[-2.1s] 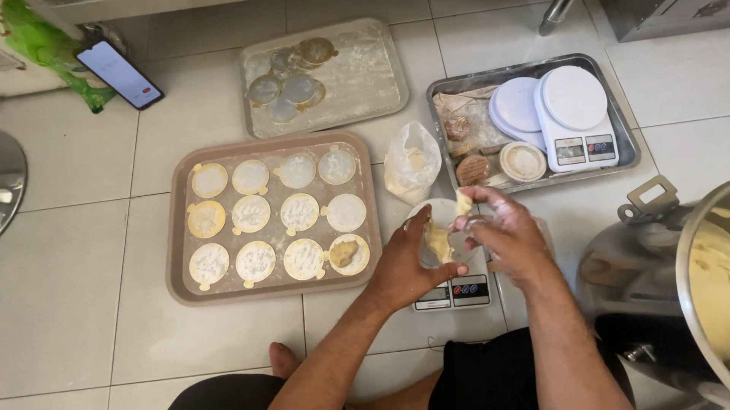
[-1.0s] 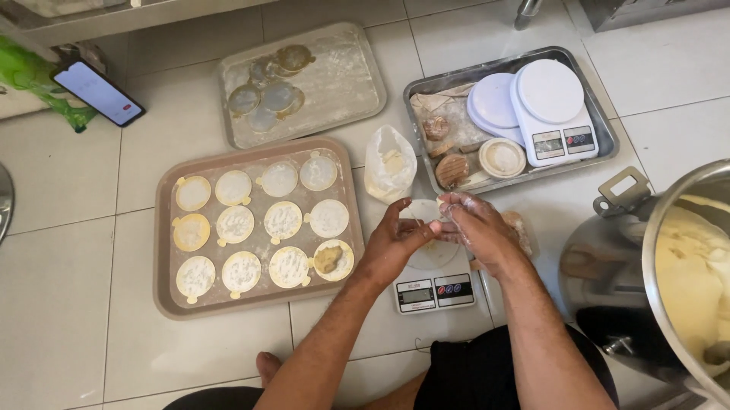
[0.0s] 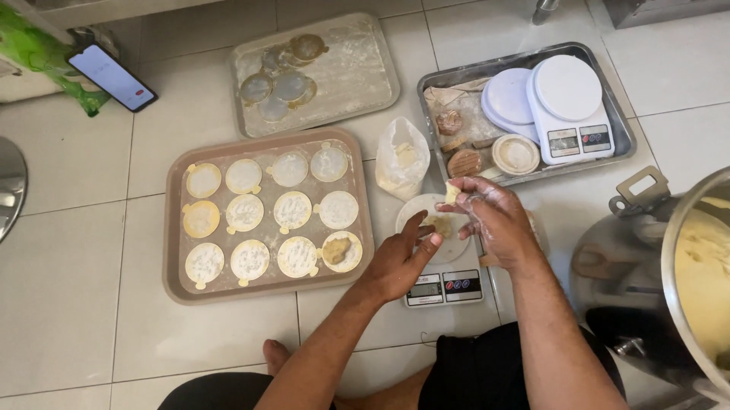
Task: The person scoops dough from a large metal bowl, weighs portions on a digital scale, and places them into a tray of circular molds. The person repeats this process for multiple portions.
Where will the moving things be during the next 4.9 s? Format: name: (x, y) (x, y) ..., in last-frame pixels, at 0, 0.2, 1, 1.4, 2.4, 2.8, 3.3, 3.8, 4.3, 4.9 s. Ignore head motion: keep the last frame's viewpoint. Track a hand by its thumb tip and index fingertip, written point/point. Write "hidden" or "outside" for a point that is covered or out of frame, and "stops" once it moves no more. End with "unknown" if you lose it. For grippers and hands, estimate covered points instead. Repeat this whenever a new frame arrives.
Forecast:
yellow dough portion: (439, 227) (426, 222) (427, 216) (419, 220) (412, 223) (413, 220) (415, 217) (412, 221) (413, 221) (420, 207)
small dough scrap: (452, 192) (458, 190) (431, 204) (425, 204) hidden hidden hidden hidden hidden hidden
left hand: (437, 230)/(425, 214) (433, 227)/(424, 208) (424, 213)/(418, 208) (407, 207)/(410, 199) (386, 188)/(390, 186) (390, 200)/(391, 188) (416, 221)/(419, 205) (420, 222)/(421, 215) (408, 207)/(409, 200) (407, 199)/(415, 197)
right hand: (460, 198)/(450, 186) (471, 193)/(458, 182) (452, 211)/(428, 196) (451, 213)/(426, 193) (422, 215)/(419, 193) (413, 225)/(413, 213) (436, 215)/(436, 206) (445, 227)/(423, 192) (425, 224)/(426, 215) (430, 216)/(433, 202)

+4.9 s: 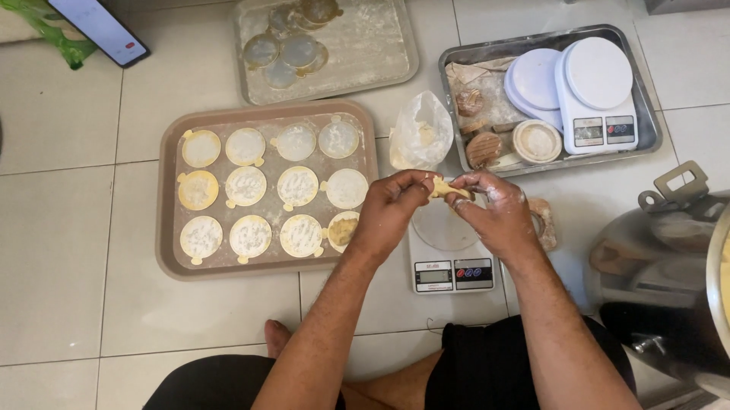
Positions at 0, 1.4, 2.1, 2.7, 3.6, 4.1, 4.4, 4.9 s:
yellow dough portion: (447, 190) (461, 195) (457, 199) (458, 201) (439, 198) (439, 198) (439, 198) (443, 203)
small dough scrap: hidden (364, 211) (377, 198) (399, 208) (397, 205) (398, 203) (400, 202) (403, 208)
left hand: (431, 182)/(439, 180) (368, 220)/(361, 210) (381, 206)/(382, 194) (405, 217)/(404, 211) (399, 213)/(401, 203) (405, 212)/(402, 197) (401, 214)/(402, 198) (407, 220)/(408, 204)
right hand: (451, 201)/(455, 186) (476, 209)/(462, 200) (472, 214)/(465, 198) (477, 206)/(467, 187) (480, 202)/(472, 183) (469, 204)/(464, 185) (461, 185)/(461, 172) (448, 185)/(453, 179)

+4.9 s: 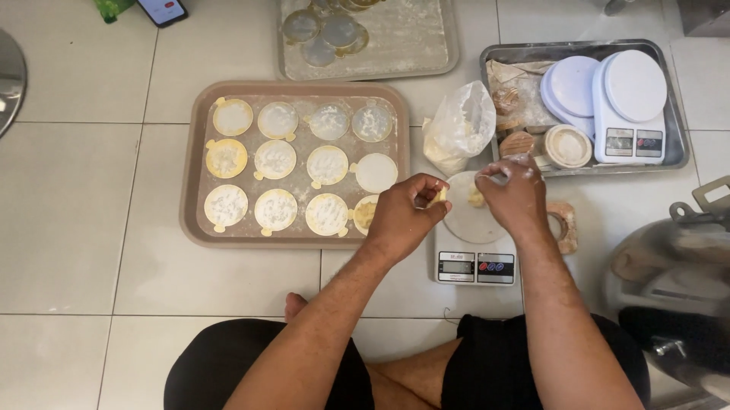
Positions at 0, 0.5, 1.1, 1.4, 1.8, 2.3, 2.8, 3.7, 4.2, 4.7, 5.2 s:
yellow dough portion: (476, 196) (491, 220) (467, 215) (468, 208) (479, 214) (489, 215) (485, 207) (491, 210) (499, 212) stops
small dough scrap: (440, 196) (481, 227) hidden hidden hidden (462, 210) (464, 191) stops
left hand: (443, 208)/(444, 192) (488, 234)/(489, 210) (481, 211)/(478, 207) (481, 204)/(478, 205) (477, 203)/(478, 204) (473, 195)/(468, 195) (467, 192)/(466, 190) (473, 197)/(464, 201) stops
right hand: (480, 180)/(484, 175) (508, 212)/(500, 204) (493, 207)/(486, 203) (494, 205)/(486, 190) (477, 217)/(480, 173) (492, 218)/(485, 204) (512, 209)/(501, 167) (517, 205)/(512, 168) (534, 201)/(530, 176) (523, 210)/(526, 183) (524, 214)/(520, 209)

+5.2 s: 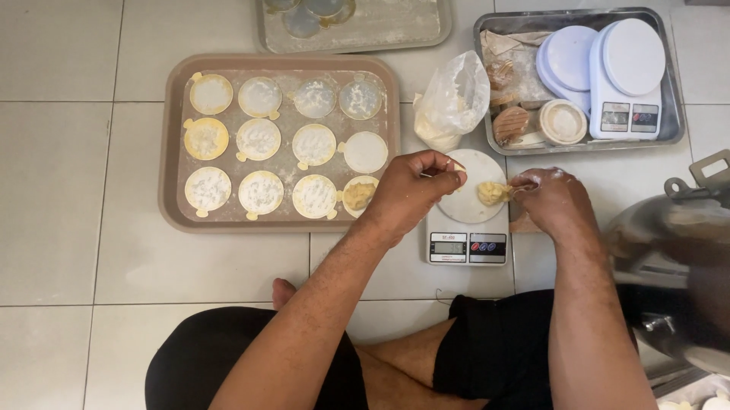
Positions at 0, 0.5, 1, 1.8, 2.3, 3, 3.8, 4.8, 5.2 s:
yellow dough portion: (490, 192) (480, 181) (479, 178) (478, 183) (468, 203) (468, 203) (465, 195) (466, 189) (466, 189)
small dough scrap: (459, 169) hidden hidden hidden hidden (454, 169) (408, 116) (412, 119) (413, 122)
left hand: (462, 176)/(459, 178) (463, 177)/(461, 181) (463, 183)/(458, 187) (466, 188)/(461, 188) (471, 183)/(468, 184) (458, 174)/(455, 171) (415, 126)/(414, 123) (417, 126)/(409, 133) (417, 128)/(413, 138)
right hand: (516, 192)/(512, 187) (510, 178)/(509, 175) (511, 175)/(510, 170) (514, 177)/(507, 171) (490, 189)/(482, 174) (490, 186)/(476, 167) (482, 199)/(473, 168) (524, 167)/(522, 128) (529, 164)/(532, 128)

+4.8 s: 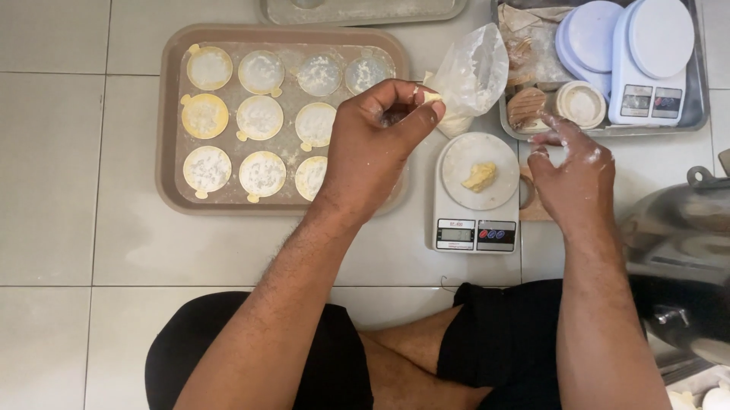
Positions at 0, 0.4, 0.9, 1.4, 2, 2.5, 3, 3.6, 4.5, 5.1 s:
yellow dough portion: (479, 177) (479, 177) (479, 177) (484, 176) (433, 161) (358, 133) (360, 124) (368, 124) (379, 125) (365, 130)
small dough scrap: (432, 98) (433, 101) (431, 101) (403, 73) (336, 40) (306, 27) (302, 22) (316, 25) (327, 30) (361, 46)
left hand: (437, 106)/(428, 113) (437, 108)/(432, 119) (436, 107)/(427, 115) (407, 75)/(398, 84) (341, 43)/(336, 54) (308, 29)/(310, 24) (305, 24)/(307, 23) (319, 27)/(321, 24) (330, 35)/(333, 34) (371, 53)/(363, 51)
right hand: (542, 154)/(543, 112) (548, 151)/(553, 112) (544, 150)/(551, 116) (491, 190)/(503, 134) (450, 165)/(460, 121) (370, 142)/(376, 100) (386, 123)/(377, 96) (391, 129)/(386, 120) (384, 127)/(391, 116) (480, 171)/(478, 133)

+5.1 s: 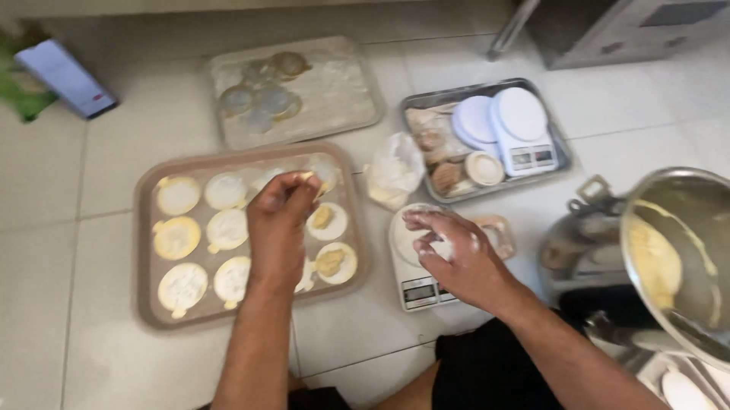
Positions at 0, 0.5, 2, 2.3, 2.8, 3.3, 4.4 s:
small dough scrap: (308, 177) (583, 232) hidden hidden hidden hidden hidden
stretchy yellow dough lump: hidden hidden (701, 217) (715, 220) (688, 227) (709, 224) outside
left hand: (317, 181)/(310, 179) (595, 239)/(586, 239) (702, 214)/(667, 183) (716, 241)/(702, 219) (681, 224)/(672, 216) (711, 218)/(696, 216) (696, 242)/(697, 231)
right hand: (417, 244)/(408, 216) (669, 259)/(662, 223) (695, 239)/(698, 218) (717, 230)/(721, 210) (685, 253)/(692, 220) (686, 247)/(692, 215) outside

